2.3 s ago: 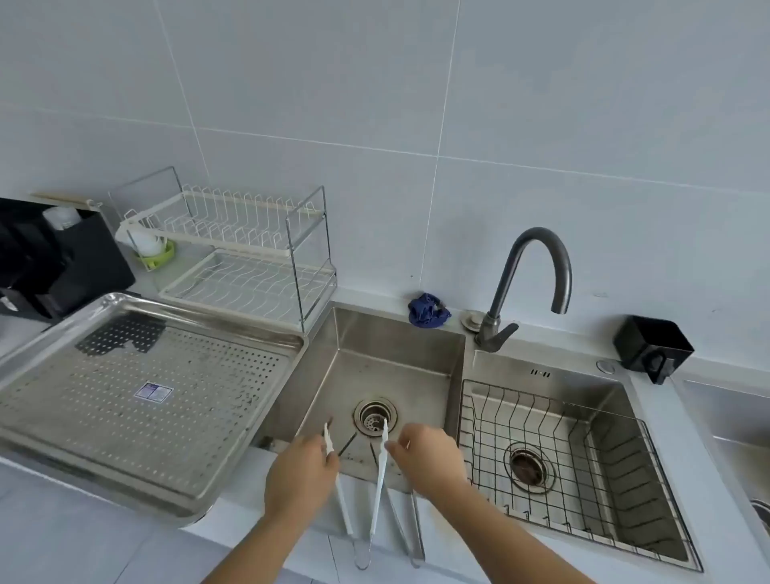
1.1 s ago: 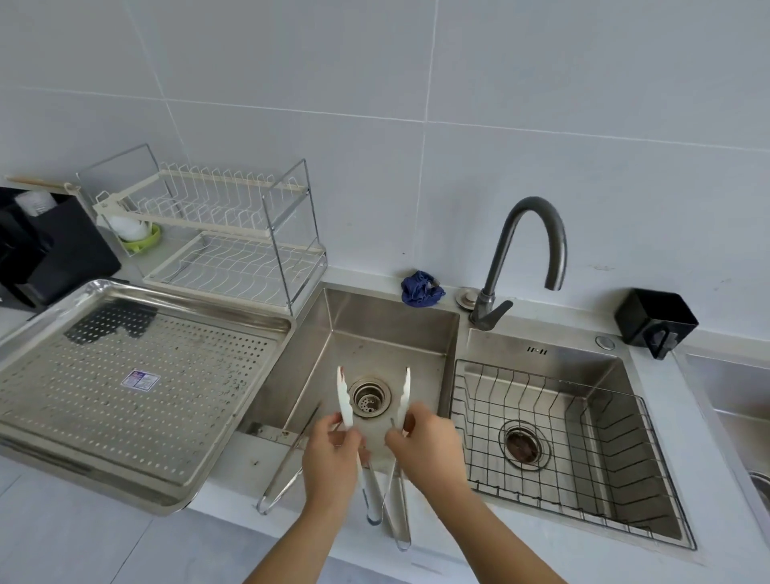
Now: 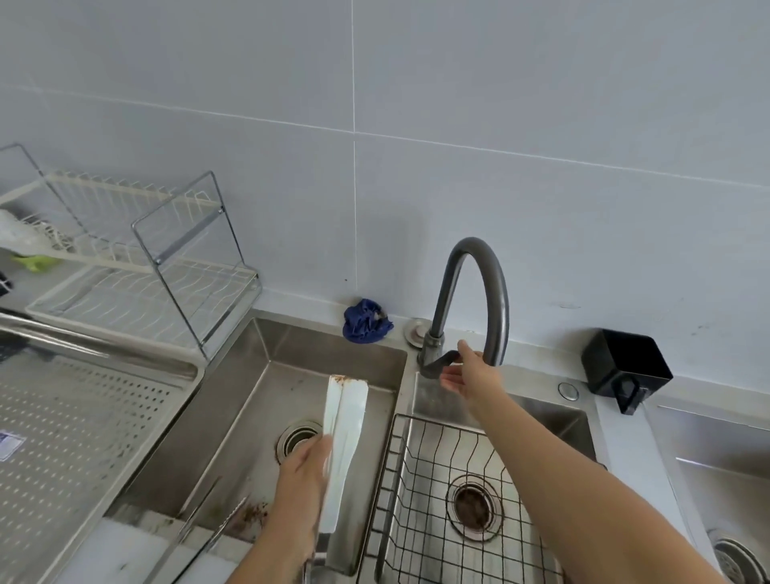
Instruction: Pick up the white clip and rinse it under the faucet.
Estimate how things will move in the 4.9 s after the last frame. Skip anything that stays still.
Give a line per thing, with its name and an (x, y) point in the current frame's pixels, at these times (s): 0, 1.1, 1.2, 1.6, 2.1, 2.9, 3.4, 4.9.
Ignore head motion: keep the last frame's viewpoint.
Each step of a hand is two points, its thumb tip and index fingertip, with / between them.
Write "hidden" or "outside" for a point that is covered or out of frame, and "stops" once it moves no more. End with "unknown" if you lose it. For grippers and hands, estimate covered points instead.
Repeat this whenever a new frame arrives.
white plastic-tipped tongs: (339, 452) (357, 444) (356, 446) (349, 454) (339, 462) (406, 462) (420, 452) (430, 458)
left hand: (332, 442)/(347, 454) (344, 428)/(360, 431) (343, 430)/(361, 432) (337, 439)/(353, 442) (328, 448)/(341, 446) (389, 442)/(387, 431) (424, 465)/(410, 432) (429, 462)/(444, 454)
right hand: (458, 345)/(453, 360) (450, 359)/(446, 362) (449, 358)/(444, 362) (456, 373)/(453, 376) (464, 368)/(453, 372) (439, 414)/(434, 406) (453, 401)/(444, 407) (479, 381)/(458, 398)

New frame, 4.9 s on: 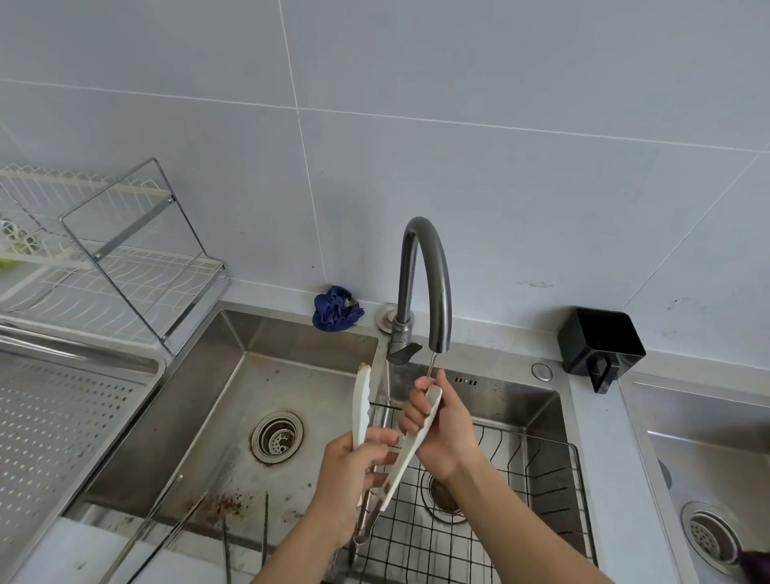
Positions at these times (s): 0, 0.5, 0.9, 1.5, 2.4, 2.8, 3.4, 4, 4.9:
white plastic-tipped tongs: (385, 448) (382, 415) (393, 387) (406, 419) (397, 438) (398, 443) (401, 428) (408, 426) (402, 448)
left hand: (385, 452)/(398, 443) (388, 426)/(394, 422) (397, 403)/(395, 402) (409, 433)/(415, 436) (381, 429)/(389, 438) (385, 437)/(389, 450) (389, 409)/(401, 432) (399, 398)/(410, 432) (419, 417)/(438, 433)
right hand: (438, 367)/(415, 385) (397, 394)/(396, 403) (395, 407)/(390, 408) (426, 372)/(425, 381) (434, 357)/(420, 379) (429, 356)/(409, 364) (434, 358)/(415, 386) (431, 353)/(418, 373) (424, 361)/(421, 385)

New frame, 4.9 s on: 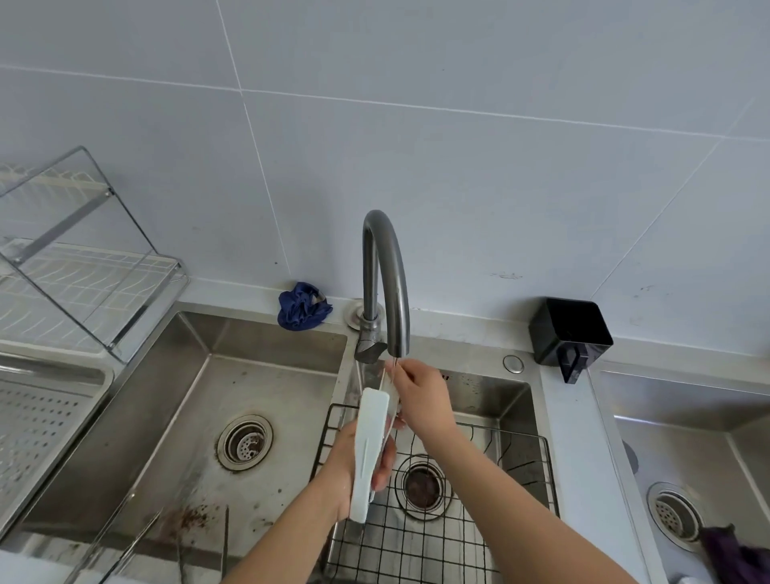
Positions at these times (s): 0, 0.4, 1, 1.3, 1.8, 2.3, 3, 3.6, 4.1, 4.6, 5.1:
white plastic-tipped tongs: (368, 453) (359, 454) (342, 444) (341, 442) (362, 420) (348, 424) (363, 386) (353, 413) (364, 394) (358, 405) (351, 408)
left hand: (386, 419)/(406, 435) (382, 414)/(394, 437) (369, 407)/(381, 425) (371, 405)/(384, 423) (382, 457)/(375, 412) (354, 461)/(373, 405) (362, 400)/(381, 391) (367, 432)/(363, 406) (361, 426)/(360, 419) (351, 441)/(349, 435) (331, 441)/(327, 437)
right hand: (389, 361)/(387, 385) (381, 361)/(383, 384) (372, 368)/(365, 375) (368, 379)/(360, 375) (393, 362)/(393, 376) (383, 370)/(377, 379) (365, 431)/(363, 395) (378, 372)/(372, 377) (405, 350)/(401, 375) (403, 354)/(406, 381) (400, 379)/(388, 390)

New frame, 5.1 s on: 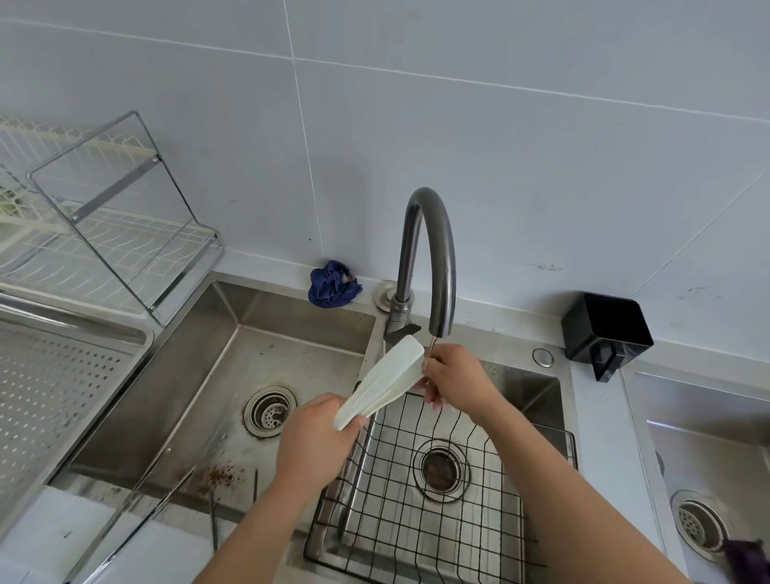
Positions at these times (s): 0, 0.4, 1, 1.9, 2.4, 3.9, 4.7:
white plastic-tipped tongs: (380, 387) (363, 382) (379, 386) (376, 384) (382, 406) (400, 397) (401, 393)
left hand: (360, 416)/(356, 413) (343, 411)/(345, 403) (350, 401)/(337, 407) (360, 418)/(356, 420) (399, 424)/(377, 385) (409, 427)/(404, 405) (415, 380)/(414, 367)
right hand: (430, 362)/(418, 373) (429, 384)/(411, 386) (417, 391)/(405, 385) (403, 385)/(405, 361) (452, 335)/(431, 362) (423, 343)/(419, 372) (448, 369)/(458, 365)

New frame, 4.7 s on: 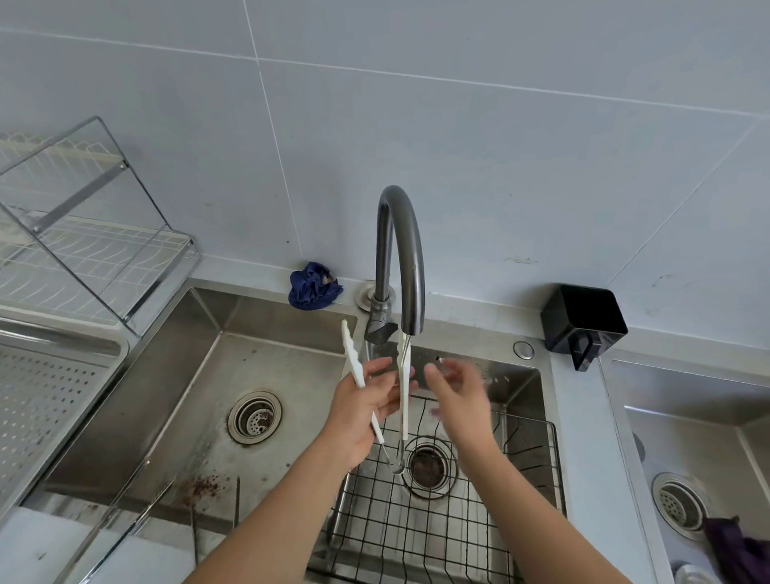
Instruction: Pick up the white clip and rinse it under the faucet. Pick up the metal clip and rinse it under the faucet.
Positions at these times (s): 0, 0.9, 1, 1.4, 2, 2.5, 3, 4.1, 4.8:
white plastic-tipped tongs: (383, 391) (368, 351) (363, 351) (358, 352) (419, 406) (424, 427) (468, 491) (467, 518) (467, 518)
metal tongs: (215, 530) (215, 530) (215, 530) (215, 530) (215, 530) (215, 530) (215, 530) outside outside
left hand: (395, 378)/(395, 365) (340, 309)/(354, 300) (333, 308)/(341, 300) (336, 310)/(342, 318) (391, 319)/(401, 331) (364, 403)/(361, 380) (363, 496)/(346, 445) (252, 533)/(227, 516) (246, 568)/(214, 567)
right hand: (427, 366)/(438, 361) (383, 332)/(391, 370) (372, 340)/(379, 363) (372, 380)/(391, 353) (389, 414)/(399, 381) (397, 425)/(417, 401) (441, 509)/(501, 454) (381, 523)/(385, 509) (382, 523)/(387, 510)

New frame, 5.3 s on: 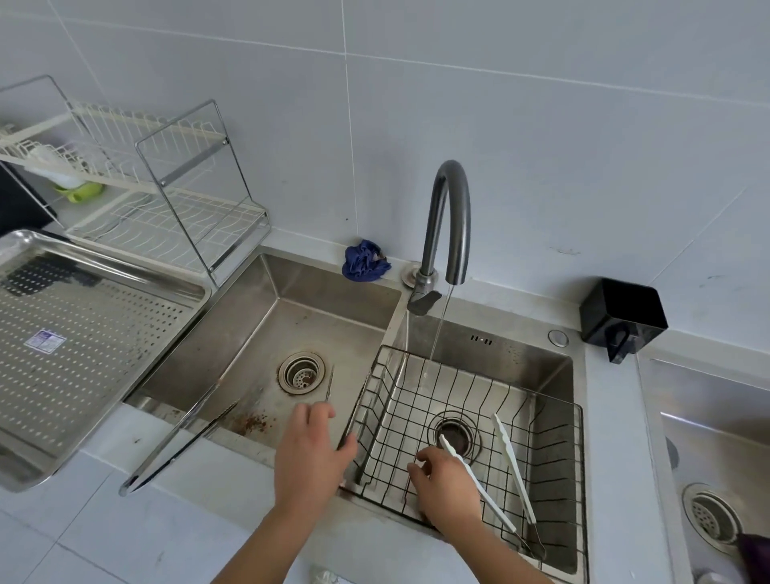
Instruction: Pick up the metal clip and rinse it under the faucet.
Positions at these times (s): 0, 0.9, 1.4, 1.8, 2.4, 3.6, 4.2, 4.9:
metal tongs: (319, 403) (393, 352) (405, 351) (412, 339) (414, 330) (406, 338) (411, 338) (411, 327)
left hand: (354, 441)/(333, 423) (389, 404)/(397, 405) (397, 403)/(397, 406) (401, 396)/(406, 399) (402, 385)/(407, 396) (400, 396)/(406, 389) (402, 370)/(417, 391) (405, 354)/(414, 374)
right hand: (411, 460)/(415, 456) (422, 341)/(409, 351) (427, 342)/(417, 355) (427, 339)/(419, 346) (411, 365)/(419, 340) (434, 328)/(417, 332) (440, 306)/(432, 316) (425, 323)/(414, 332)

